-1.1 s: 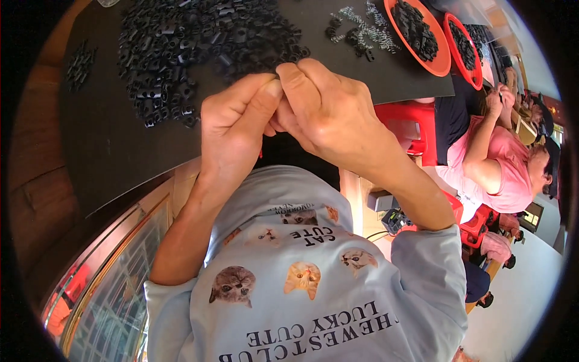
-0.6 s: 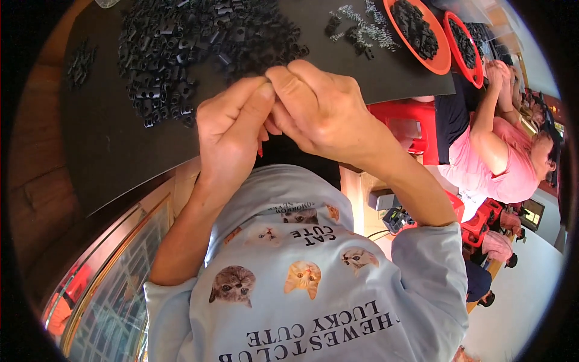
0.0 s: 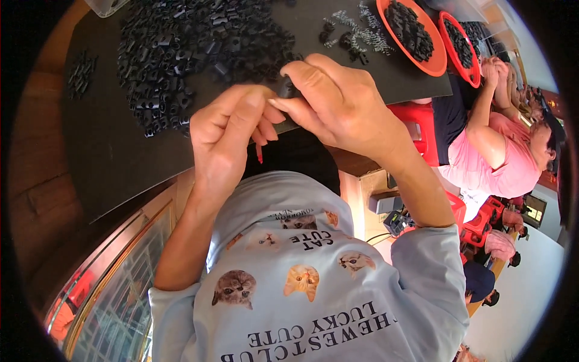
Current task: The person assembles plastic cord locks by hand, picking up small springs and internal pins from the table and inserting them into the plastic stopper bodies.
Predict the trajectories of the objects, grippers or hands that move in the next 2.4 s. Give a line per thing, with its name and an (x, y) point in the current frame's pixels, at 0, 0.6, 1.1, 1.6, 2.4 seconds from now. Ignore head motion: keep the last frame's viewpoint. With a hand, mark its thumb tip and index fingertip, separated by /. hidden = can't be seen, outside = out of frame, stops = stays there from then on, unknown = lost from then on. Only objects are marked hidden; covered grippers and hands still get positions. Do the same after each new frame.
left hand: (256, 93)/(275, 101) (259, 96)/(276, 106) (267, 101)/(278, 111) (270, 103)/(282, 109) unknown
right hand: (283, 108)/(294, 73) (425, 34)/(428, 23) outside (322, 13)/(302, 1) (293, 22)/(292, 12)

